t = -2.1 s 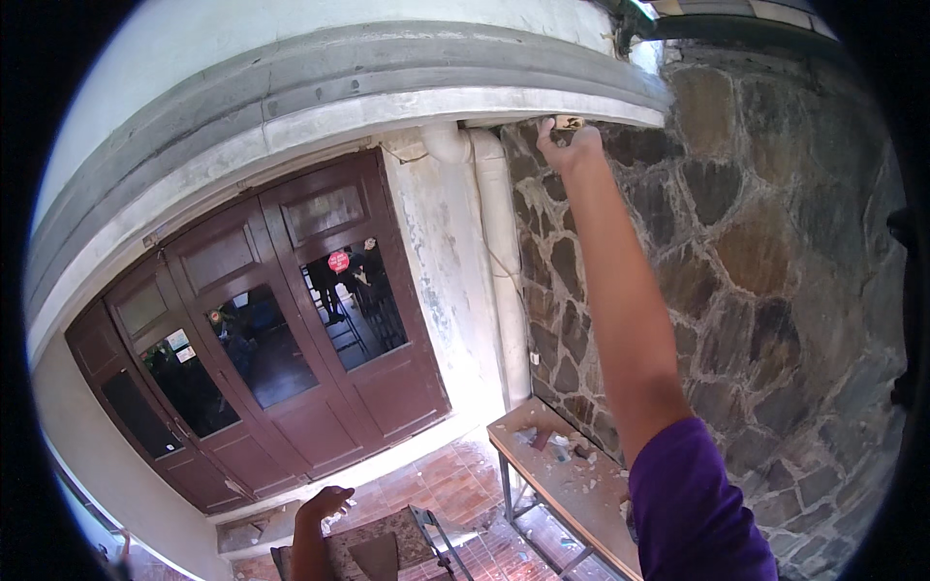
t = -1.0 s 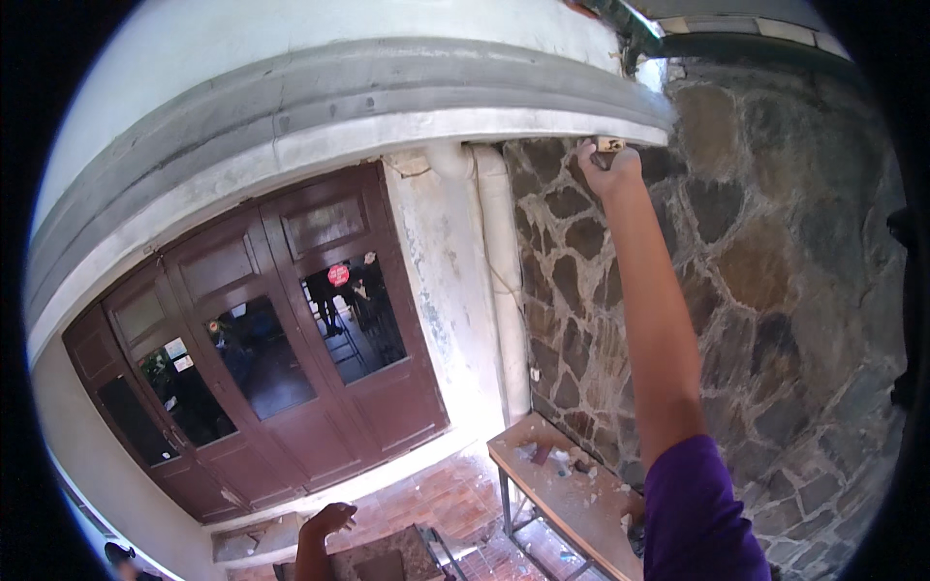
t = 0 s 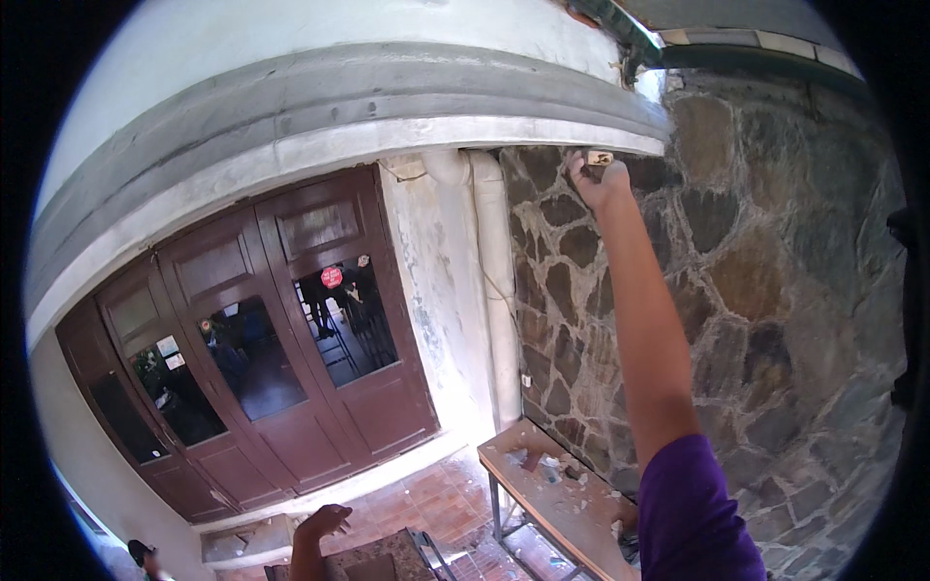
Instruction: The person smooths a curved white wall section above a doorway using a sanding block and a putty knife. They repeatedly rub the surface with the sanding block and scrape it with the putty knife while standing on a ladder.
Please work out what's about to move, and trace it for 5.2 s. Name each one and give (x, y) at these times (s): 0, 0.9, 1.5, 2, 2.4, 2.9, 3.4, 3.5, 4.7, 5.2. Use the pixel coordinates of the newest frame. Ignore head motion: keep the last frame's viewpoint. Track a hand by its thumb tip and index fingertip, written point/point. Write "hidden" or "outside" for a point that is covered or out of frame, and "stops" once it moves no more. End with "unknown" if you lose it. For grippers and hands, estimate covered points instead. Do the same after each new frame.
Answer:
wooden sanding block with brown sandpaper: (599, 158) (545, 163) (559, 153) (596, 156) (612, 161) (618, 160) (632, 391) (621, 523) hidden outside
left hand: (351, 511)/(349, 517) (355, 508)/(352, 512) (356, 507)/(354, 510) (359, 504)/(355, 508) (361, 504)/(357, 508) (359, 506)/(356, 513) (357, 507)/(354, 513) (354, 508)/(350, 514) outside/(375, 567) outside
right hand: (602, 150)/(583, 140) (552, 148)/(530, 138) (562, 140)/(536, 134) (601, 147)/(579, 137) (612, 152)/(593, 143) (621, 151)/(606, 142) (647, 399)/(636, 400) (629, 517)/(620, 525) outside outside

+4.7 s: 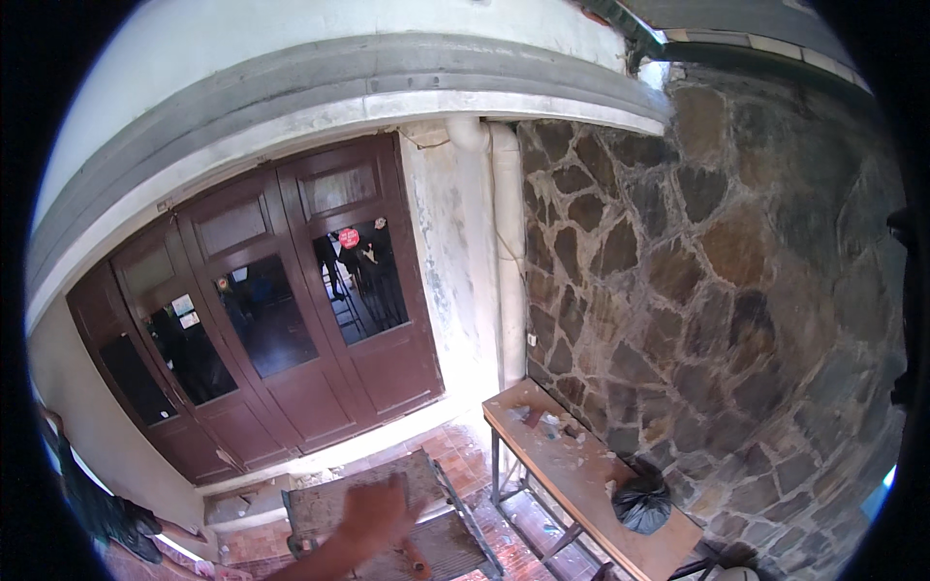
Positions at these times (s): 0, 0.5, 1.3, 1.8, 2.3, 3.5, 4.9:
wooden sanding block with brown sandpaper: hidden (589, 578) (556, 469) (555, 412) (604, 409) (566, 476) (519, 501)
wide metal putty knife: (411, 552) (392, 506) (512, 455) (530, 423) (518, 446) hidden (401, 502)
left hand: (420, 503)/(391, 487) (403, 535)/(389, 504) (511, 470)/(521, 457) (501, 449)/(511, 436) (489, 474)/(503, 456) (369, 542)/(365, 537) (409, 558)/(396, 533)
right hand: (617, 556)/(602, 566) (607, 568)/(594, 578) (565, 471)/(575, 449) (562, 416)/(567, 402) (604, 412)/(598, 406) (572, 476)/(577, 474) (524, 500)/(526, 497)

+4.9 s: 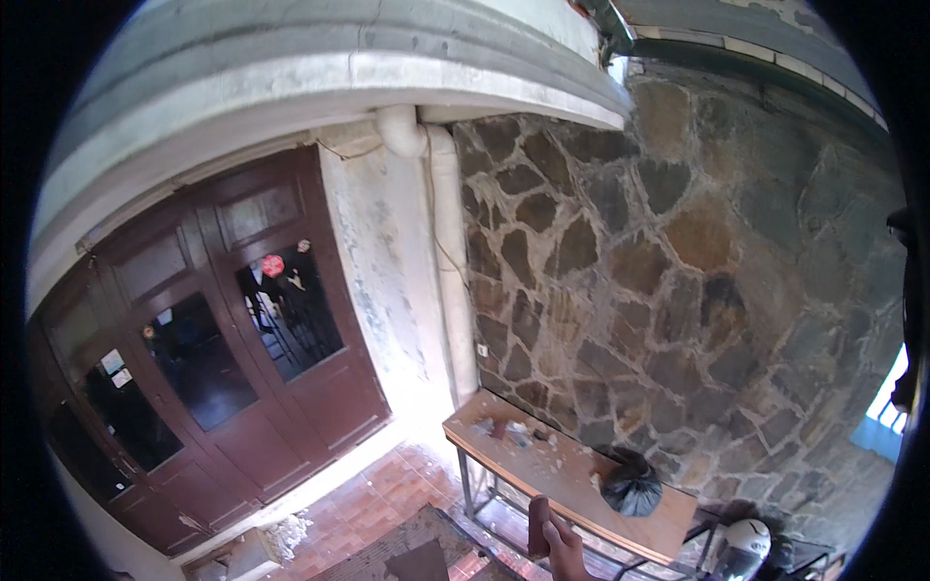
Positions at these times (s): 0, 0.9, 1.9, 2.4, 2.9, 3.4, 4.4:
wooden sanding block with brown sandpaper: (539, 526) (558, 375) (508, 117) (491, 115) (486, 117) (483, 117) (511, 119)
right hand: (546, 525)/(543, 519) (575, 369)/(559, 365) (520, 116)/(508, 104) (508, 113)/(495, 102) (500, 114)/(488, 101) (497, 115)/(485, 101) (521, 114)/(505, 101)

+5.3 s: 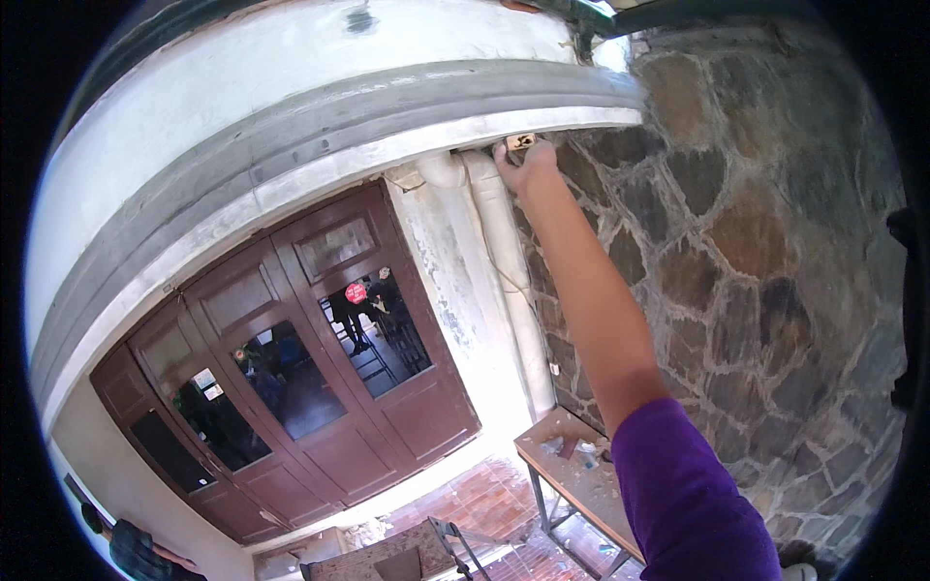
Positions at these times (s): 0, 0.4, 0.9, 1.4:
wooden sanding block with brown sandpaper: (520, 142) (536, 139) (556, 134) (567, 131)
right hand: (532, 138)/(516, 127) (545, 136)/(527, 126) (562, 130)/(543, 122) (571, 124)/(551, 119)

